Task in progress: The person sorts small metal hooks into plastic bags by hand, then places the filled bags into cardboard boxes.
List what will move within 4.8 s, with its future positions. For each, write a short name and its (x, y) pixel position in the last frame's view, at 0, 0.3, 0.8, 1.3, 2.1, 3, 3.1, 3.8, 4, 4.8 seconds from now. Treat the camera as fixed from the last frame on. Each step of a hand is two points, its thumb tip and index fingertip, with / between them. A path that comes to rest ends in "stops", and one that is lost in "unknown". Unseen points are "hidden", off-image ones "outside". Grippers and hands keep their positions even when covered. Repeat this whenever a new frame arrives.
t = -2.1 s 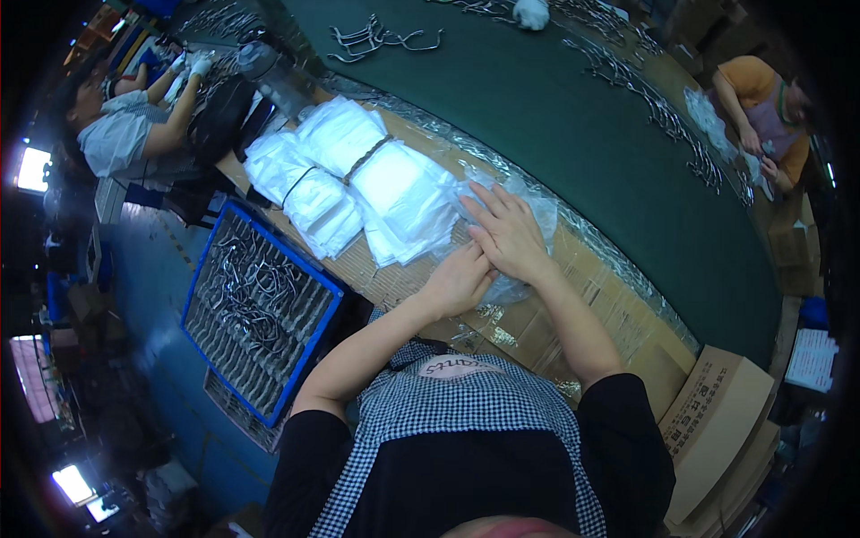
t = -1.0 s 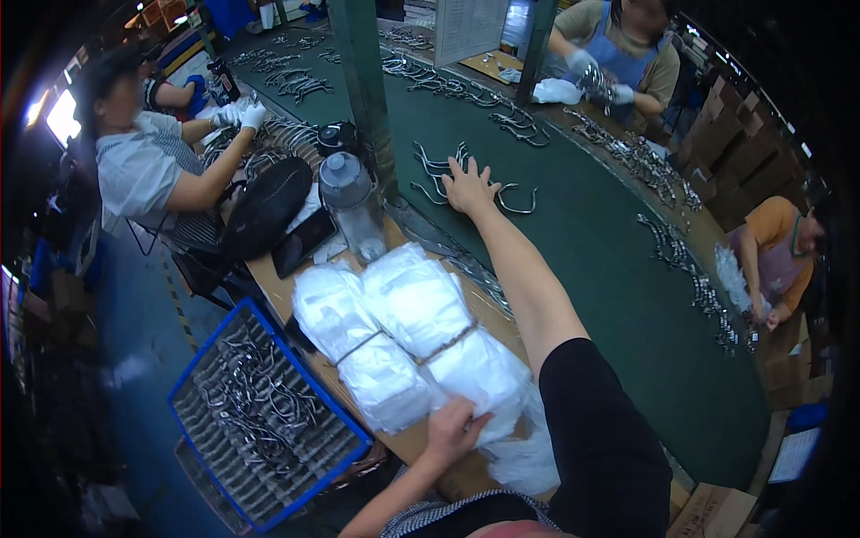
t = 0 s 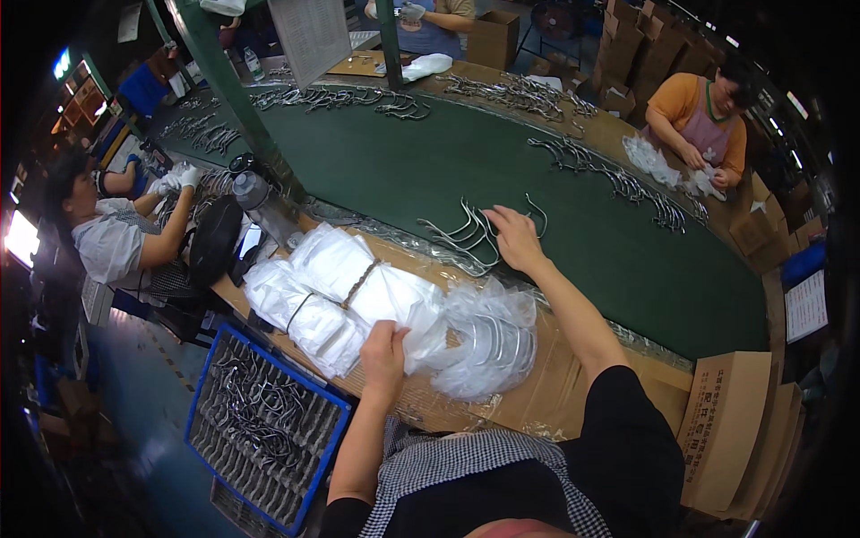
curved metal hook: (542, 222) (540, 224) (551, 245) (546, 328) hidden hidden hidden hidden hidden hidden
curved metal hook: hidden hidden hidden (509, 278) (510, 265) (477, 343) (468, 307) hidden hidden hidden
curved metal hook: hidden hidden hidden hidden hidden (534, 284) (534, 284) (525, 265) (518, 249) hidden
curved metal hook: (457, 243) (501, 279) stops
curved metal hook: (458, 237) (491, 263) stops
curved metal hook: (454, 230) (508, 262) stops
clear plastic bag: hidden hidden hidden hidden (424, 322) (447, 297) (462, 303) (467, 331) hidden hidden
clear plastic bag: hidden hidden hidden hidden hidden hidden hidden (413, 306) (412, 309) (469, 326)
left hand: (404, 328)/(395, 333) (398, 316)/(391, 319) (398, 321)/(385, 326) (422, 318)/(425, 314) (412, 321)/(402, 324) (458, 343)/(457, 347) (476, 366)/(476, 369) (419, 312)/(405, 313) (401, 310)/(394, 309) (428, 305)/(421, 306)
right hand: (501, 234)/(487, 211) (529, 242)/(525, 240) (547, 268)/(537, 261) (548, 259)/(543, 255) (504, 270)/(506, 256) (505, 317)/(504, 318) (486, 368)/(491, 366) (491, 270)/(496, 259) (509, 252)/(512, 245) (485, 367)/(472, 357)

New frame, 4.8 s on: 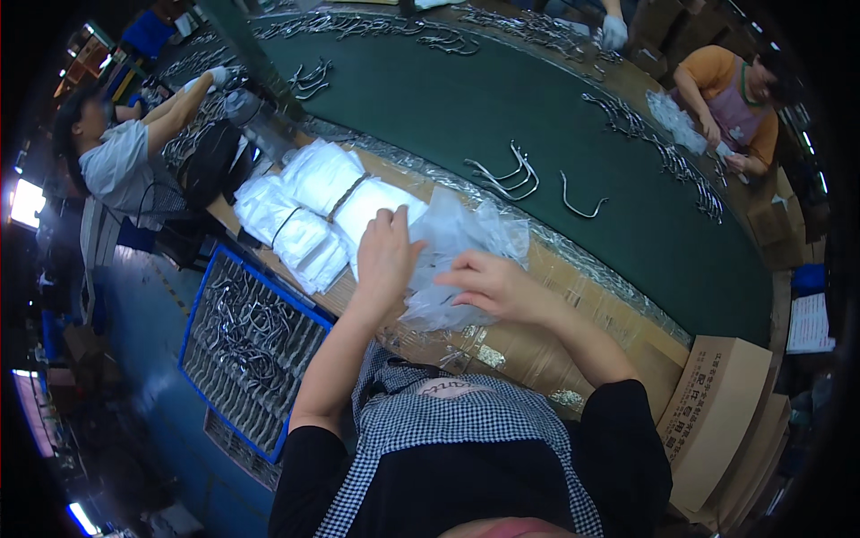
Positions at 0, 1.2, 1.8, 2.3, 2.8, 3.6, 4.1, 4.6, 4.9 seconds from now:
curved metal hook: (576, 213) (477, 276) (471, 235) hidden hidden hidden hidden hidden hidden
curved metal hook: (517, 195) (517, 195) (517, 195) (531, 195) (531, 202) (557, 204) (455, 282) (446, 290) (449, 284)
clear plastic bag: (390, 213) (403, 230) (472, 228) (461, 252) hidden hidden hidden hidden hidden
clear plastic bag: hidden hidden hidden (393, 212) (389, 231) (402, 228) (398, 237) (394, 248) (393, 253)
left hand: (414, 224)/(406, 224) (402, 235)/(403, 231) (463, 310)/(461, 303) (401, 231)/(400, 225) (387, 236)/(378, 235) (400, 231)/(388, 231) (396, 233)/(386, 231) (403, 233)/(403, 235) (393, 243)/(396, 248)
right hand: (468, 296)/(455, 283) (504, 190)/(497, 188) (471, 314)/(467, 303) (520, 205)/(522, 185) (534, 209)/(527, 199) (573, 195)/(573, 190) (475, 211)/(473, 202) (481, 203)/(475, 196) (494, 192)/(487, 193)

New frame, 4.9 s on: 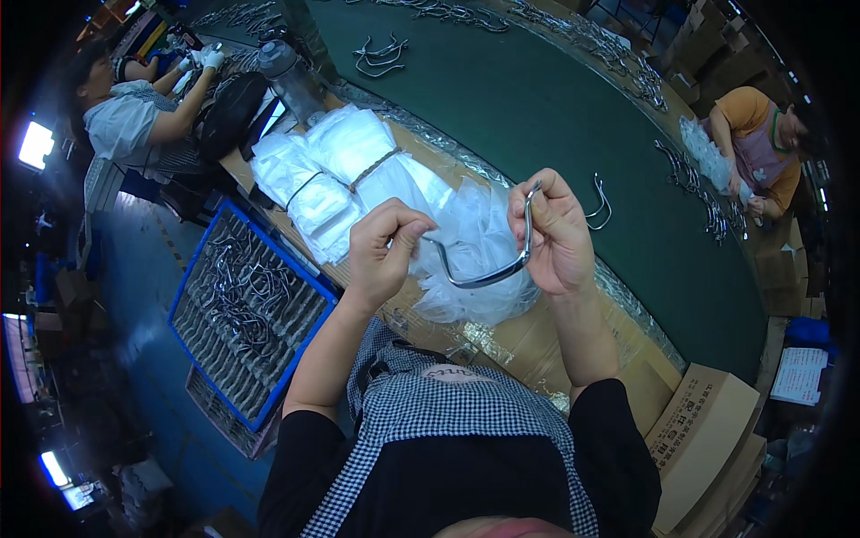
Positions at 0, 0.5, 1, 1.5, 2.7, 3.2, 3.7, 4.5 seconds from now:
curved metal hook: (603, 223) (603, 223) (603, 223) (603, 223) (630, 242) (582, 227) (501, 236) hidden
clear plastic bag: (425, 235) (463, 249) (497, 266) (507, 270) hidden hidden hidden hidden
clear plastic bag: hidden hidden (414, 214) (422, 223) (501, 268) hidden hidden hidden
clear plastic bag: hidden hidden hidden hidden (421, 222) (427, 229) (495, 223) hidden
left hand: (424, 224)/(426, 230) (430, 264)/(434, 256) (410, 246)/(411, 228) (415, 223)/(407, 215) (403, 246)/(396, 234) (419, 218)/(408, 217) (484, 299)/(483, 301) (427, 246)/(426, 229)
right hand: (542, 191)/(534, 190) (485, 297)/(491, 286) (457, 286)/(474, 265) (577, 207)/(577, 198) (585, 236)/(581, 215) (595, 209)/(593, 206) (495, 304)/(497, 298) (398, 79)/(425, 64)

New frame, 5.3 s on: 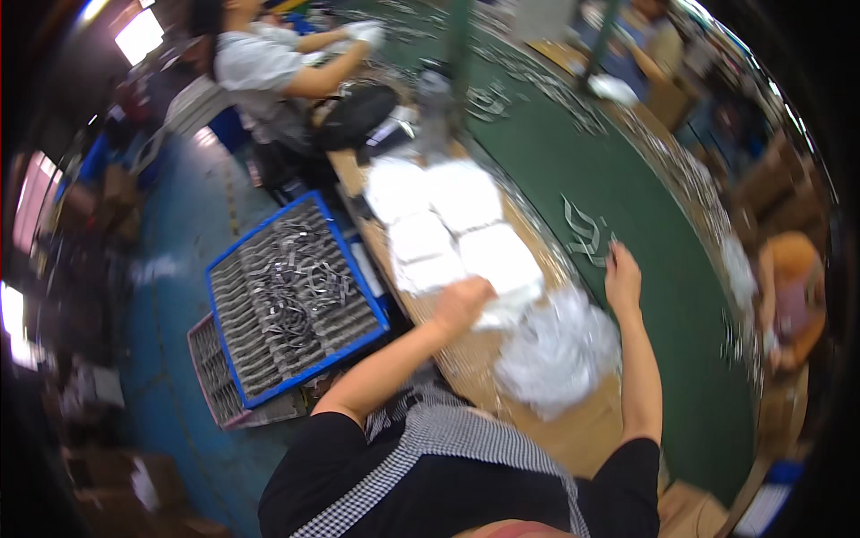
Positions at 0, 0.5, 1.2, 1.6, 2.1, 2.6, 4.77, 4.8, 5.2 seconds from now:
curved metal hook: (607, 252) (575, 355) (583, 317) hidden hidden hidden hidden hidden hidden
curved metal hook: (586, 247) (586, 247) (586, 247) (586, 247) (600, 279) (588, 314) hidden hidden hidden
curved metal hook: (595, 249) (595, 249) (595, 249) (595, 249) (595, 249) (595, 249) (566, 340) (567, 338) hidden
clear plastic bag: (500, 282) (518, 274) (571, 306) (550, 348) hidden hidden hidden hidden hidden
clear plastic bag: hidden hidden hidden (499, 281) (512, 286) (519, 314) (558, 364) (558, 364) hidden
clear plastic bag: hidden hidden hidden hidden hidden hidden (530, 287) (543, 294) (549, 348)
left hand: (492, 295)/(486, 294) (534, 311)/(532, 304) (552, 394)/(553, 393) (488, 298)/(484, 289) (509, 285)/(509, 280) (563, 381)/(569, 377) (546, 325)/(550, 320) (551, 334)/(556, 330) (495, 301)/(497, 293)
right hand: (611, 258)/(611, 243) (623, 294)/(618, 294) (547, 387)/(557, 381) (590, 289)/(593, 273) (616, 263)/(616, 258) (557, 368)/(567, 358) (609, 321)/(609, 325) (602, 330)/(603, 334) (550, 362)/(549, 349)

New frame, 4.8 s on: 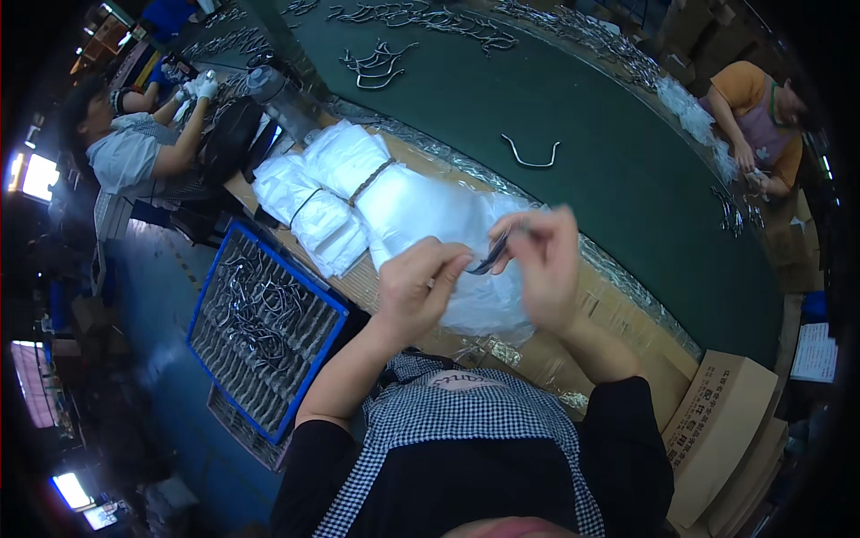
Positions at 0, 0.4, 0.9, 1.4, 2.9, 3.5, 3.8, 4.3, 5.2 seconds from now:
curved metal hook: (531, 164) (531, 164) (537, 153) (480, 202) hidden hidden hidden hidden hidden
curved metal hook: hidden hidden hidden hidden (462, 109) (536, 144) (519, 241) (503, 256) hidden
curved metal hook: hidden hidden hidden hidden hidden hidden hidden (537, 182) (522, 277)
clear plastic bag: (437, 222) (484, 270) (499, 267) hidden hidden hidden hidden hidden hidden
clear plastic bag: hidden (412, 218) (415, 224) (488, 204) hidden hidden hidden hidden hidden
clear plastic bag: hidden hidden hidden hidden (420, 211) (406, 222) (408, 217) (494, 241) hidden
left hand: (463, 261)/(465, 254) (414, 246)/(410, 237) (408, 231)/(402, 227) (478, 282)/(475, 278) (423, 239)/(418, 232) (403, 228)/(385, 235) (418, 217)/(419, 216) (449, 262)/(447, 254) (441, 232)/(445, 232)
right hand: (513, 234)/(518, 237) (489, 286)/(482, 272) (539, 154)/(540, 148) (477, 284)/(482, 287) (468, 128)/(462, 108) (538, 141)/(530, 116) (539, 155)/(528, 152) (505, 300)/(501, 287) (556, 193)/(550, 192)

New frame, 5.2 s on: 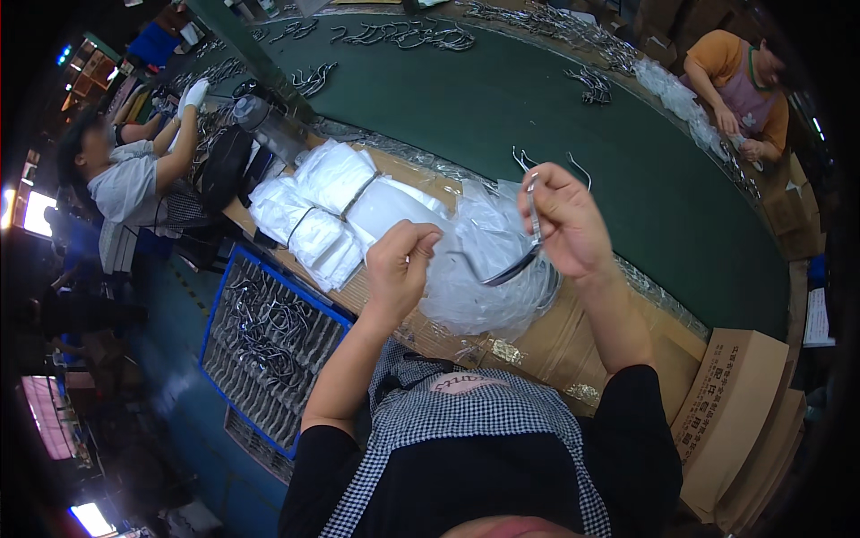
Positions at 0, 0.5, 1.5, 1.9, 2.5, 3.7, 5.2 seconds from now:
curved metal hook: (533, 177) (533, 177) (473, 197) hidden hidden hidden hidden
clear plastic bag: (410, 222) (491, 249) hidden hidden hidden hidden hidden
clear plastic bag: hidden (406, 217) (454, 212) (478, 259) hidden hidden hidden
clear plastic bag: hidden hidden hidden (398, 226) (416, 230) (495, 258) hidden
clear plastic bag: hidden hidden hidden hidden hidden (415, 232) (486, 260)
left hand: (432, 234)/(436, 234) (425, 242)/(422, 240) (464, 284)/(469, 280) (403, 249)/(394, 250) (414, 230)/(413, 227) (407, 243)/(402, 239) (404, 255)/(400, 249)
right hand: (537, 185)/(531, 185) (481, 311)/(480, 298) (474, 286)/(481, 284) (501, 245)/(493, 221) (576, 169)/(573, 161) (543, 201)/(535, 189) (510, 205)/(504, 187)

